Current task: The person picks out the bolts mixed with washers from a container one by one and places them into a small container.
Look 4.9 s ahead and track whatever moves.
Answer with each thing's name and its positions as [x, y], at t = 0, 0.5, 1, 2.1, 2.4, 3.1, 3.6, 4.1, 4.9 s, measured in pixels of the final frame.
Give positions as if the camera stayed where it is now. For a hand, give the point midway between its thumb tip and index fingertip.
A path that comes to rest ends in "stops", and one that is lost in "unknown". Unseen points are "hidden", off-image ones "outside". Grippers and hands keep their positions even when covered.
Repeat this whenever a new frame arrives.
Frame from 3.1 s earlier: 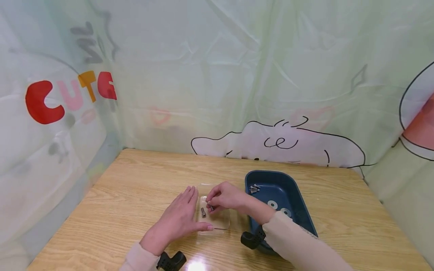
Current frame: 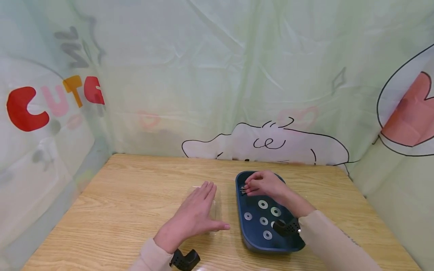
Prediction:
left hand: [233, 204] [242, 204] [251, 208] unknown
right hand: [256, 182] [259, 183] [259, 184] [255, 191] [253, 193] [255, 195] [251, 193] stops

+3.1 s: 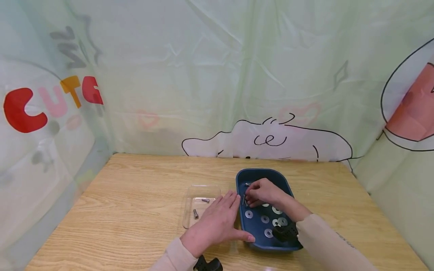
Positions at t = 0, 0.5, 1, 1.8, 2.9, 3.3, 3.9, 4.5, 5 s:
small metal bolt: [245, 201] [243, 200] [243, 200] [243, 199] [245, 195] [245, 193] [242, 191] [232, 191] [224, 192]
right hand: [256, 194] [252, 191] [251, 191] [250, 190] [251, 187] [250, 184] [249, 184] [239, 186] [231, 186]

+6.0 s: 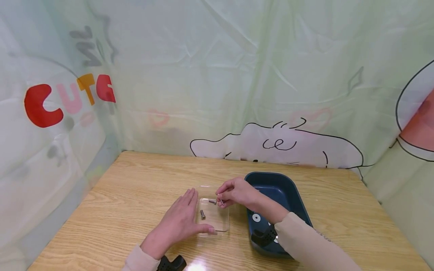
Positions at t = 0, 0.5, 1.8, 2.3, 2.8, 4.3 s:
small metal bolt: [222, 202] [218, 202] [210, 204] [209, 203] [205, 213] [205, 213]
right hand: [226, 195] [223, 196] [217, 203] [218, 203] [219, 202] [245, 188]

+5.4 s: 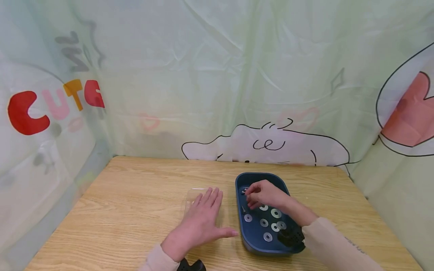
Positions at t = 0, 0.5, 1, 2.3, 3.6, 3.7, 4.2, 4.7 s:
small metal bolt: [243, 209] [243, 209] [243, 209] [243, 211] [244, 206] [244, 205] [245, 201] [244, 199]
right hand: [256, 196] [256, 202] [253, 204] [250, 207] [251, 202] [251, 202] [252, 196] [251, 193]

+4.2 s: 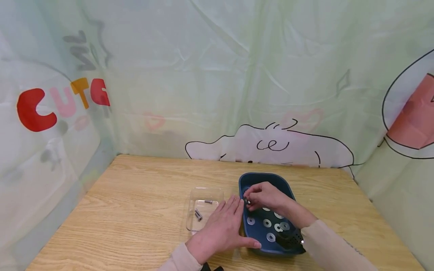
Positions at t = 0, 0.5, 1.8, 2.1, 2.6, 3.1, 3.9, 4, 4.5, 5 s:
small metal bolt: [248, 201] [248, 199] [236, 198] [233, 197] [226, 198] [217, 201] [209, 205] [207, 206] [200, 213] [200, 210]
right hand: [255, 196] [254, 193] [242, 193] [239, 193] [232, 193] [224, 195] [216, 199] [215, 201] [207, 208] [206, 204]

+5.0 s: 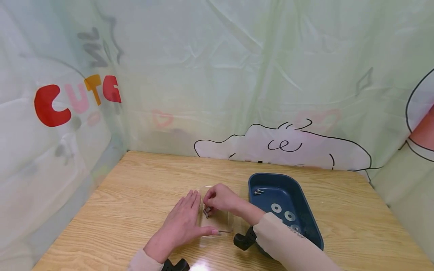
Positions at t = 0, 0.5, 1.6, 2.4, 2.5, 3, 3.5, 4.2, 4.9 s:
small metal bolt: [209, 210] [209, 208] [209, 210] [226, 210] [226, 210] [226, 210] [226, 210] hidden hidden
right hand: [215, 203] [217, 203] [216, 201] [234, 193] [236, 191] [255, 184] [266, 183] [272, 186] [271, 189]

